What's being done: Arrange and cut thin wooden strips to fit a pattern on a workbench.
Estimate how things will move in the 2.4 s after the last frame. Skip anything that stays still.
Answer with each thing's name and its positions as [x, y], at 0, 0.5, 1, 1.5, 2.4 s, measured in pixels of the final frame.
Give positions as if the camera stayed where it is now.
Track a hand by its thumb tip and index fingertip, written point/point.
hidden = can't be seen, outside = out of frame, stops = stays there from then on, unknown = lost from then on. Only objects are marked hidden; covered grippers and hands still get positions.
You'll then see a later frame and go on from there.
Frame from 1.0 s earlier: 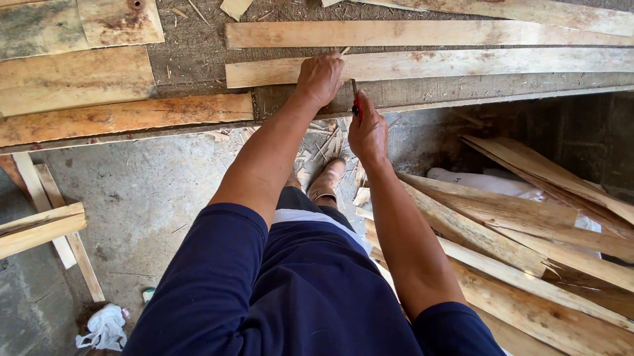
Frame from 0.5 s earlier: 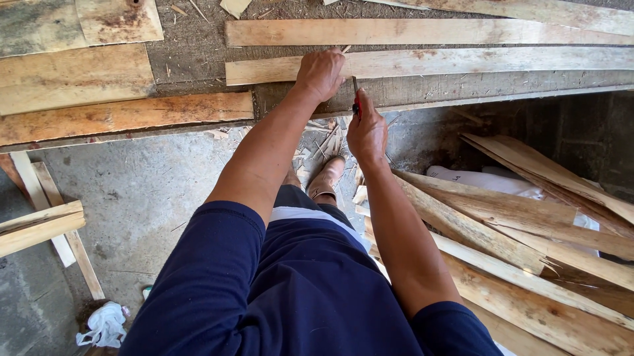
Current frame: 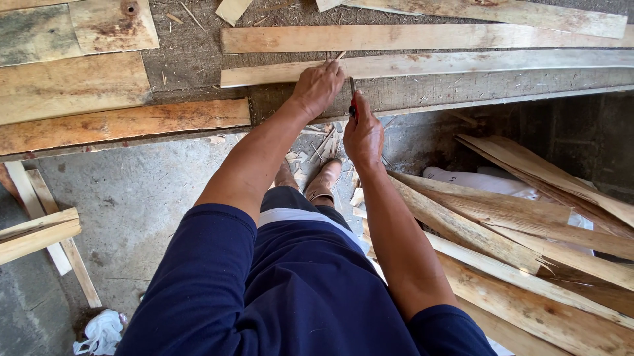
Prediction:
red and black utility knife: [354, 101] [355, 85] [348, 74] [349, 79] [344, 84]
left hand: [333, 78]/[330, 77] [336, 64]/[334, 64] [329, 83]/[330, 54] [338, 91]/[332, 55] [321, 83]/[331, 61]
right hand: [354, 112]/[357, 90] [356, 98]/[359, 74] [351, 88]/[352, 65] [352, 92]/[354, 69] [351, 96]/[349, 73]

